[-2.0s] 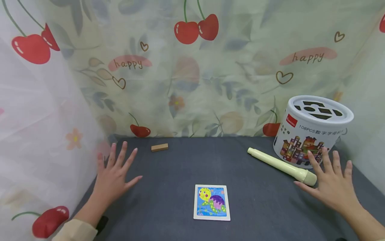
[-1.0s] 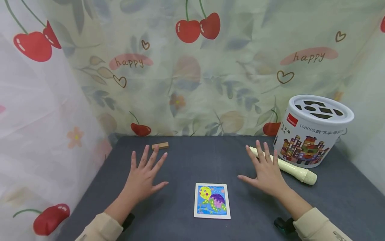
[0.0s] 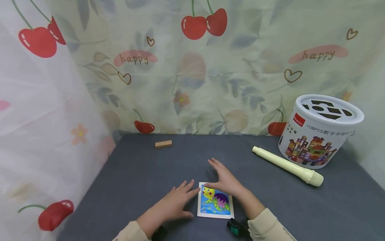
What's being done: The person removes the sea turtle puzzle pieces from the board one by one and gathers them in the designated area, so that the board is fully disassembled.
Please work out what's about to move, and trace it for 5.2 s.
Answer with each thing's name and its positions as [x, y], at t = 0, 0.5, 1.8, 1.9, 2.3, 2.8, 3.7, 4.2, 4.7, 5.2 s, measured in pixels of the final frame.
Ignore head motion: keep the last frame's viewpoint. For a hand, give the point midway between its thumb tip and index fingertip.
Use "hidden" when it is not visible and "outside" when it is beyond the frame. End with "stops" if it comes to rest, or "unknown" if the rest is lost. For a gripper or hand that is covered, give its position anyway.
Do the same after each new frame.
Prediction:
blue and yellow corner puzzle piece: [206, 190] [206, 190] [206, 190] [206, 190] [206, 190] [206, 190] [205, 189] [205, 188] [209, 185] [224, 182]
left hand: [198, 200] [207, 203] [208, 205] unknown
right hand: [206, 170] [203, 183] [203, 185] [204, 185] [204, 184] [204, 184] [205, 181] [206, 181] [210, 178] [224, 176]

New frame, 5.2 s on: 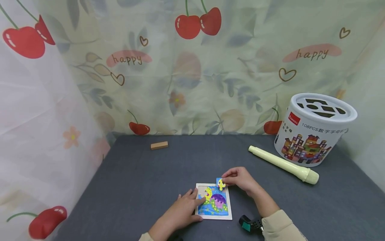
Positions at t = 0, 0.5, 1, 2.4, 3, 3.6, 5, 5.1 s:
blue and yellow corner puzzle piece: [221, 183] [233, 181] [240, 181] [239, 183] hidden hidden hidden hidden
right hand: [221, 176] [232, 175] [238, 174] [237, 176] [220, 178] [210, 186] stops

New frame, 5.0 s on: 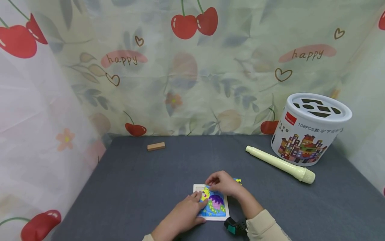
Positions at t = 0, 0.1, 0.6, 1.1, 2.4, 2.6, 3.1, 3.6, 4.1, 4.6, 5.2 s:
yellow and blue edge puzzle piece: [208, 190] [208, 190] [208, 189] [212, 186] [243, 179] [246, 179] [249, 181] stops
right hand: [207, 184] [208, 184] [208, 185] [212, 181] [242, 173] [245, 173] [248, 175] stops

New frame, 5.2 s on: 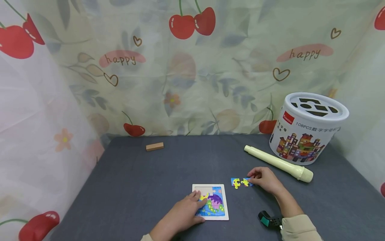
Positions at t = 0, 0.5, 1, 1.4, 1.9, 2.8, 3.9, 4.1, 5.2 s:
left hand: [207, 208] [207, 208] [208, 208] [215, 209] stops
right hand: [245, 176] [246, 176] [241, 176] [224, 179] [215, 186] stops

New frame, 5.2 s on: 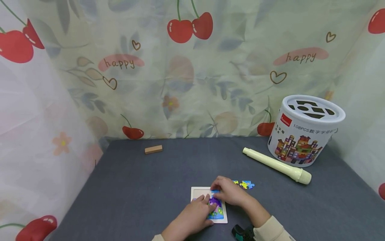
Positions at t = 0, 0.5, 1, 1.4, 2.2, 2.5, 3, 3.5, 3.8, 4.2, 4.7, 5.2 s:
blue and pink corner puzzle piece: [214, 193] [215, 193] [217, 192] [216, 192] [235, 188] [244, 187] [254, 186] [259, 186] stops
right hand: [212, 190] [213, 188] [214, 187] [214, 187] [233, 182] [241, 181] [250, 179] [255, 178] stops

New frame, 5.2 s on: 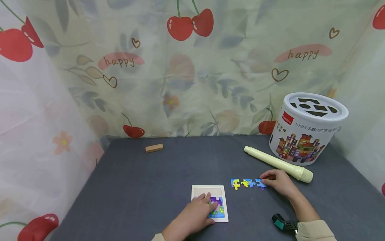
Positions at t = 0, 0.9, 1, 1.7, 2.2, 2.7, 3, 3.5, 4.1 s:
left hand: [216, 209] [216, 210] [216, 210] [203, 200] stops
right hand: [258, 178] [259, 178] [258, 178] [241, 176] [216, 183] [202, 193] stops

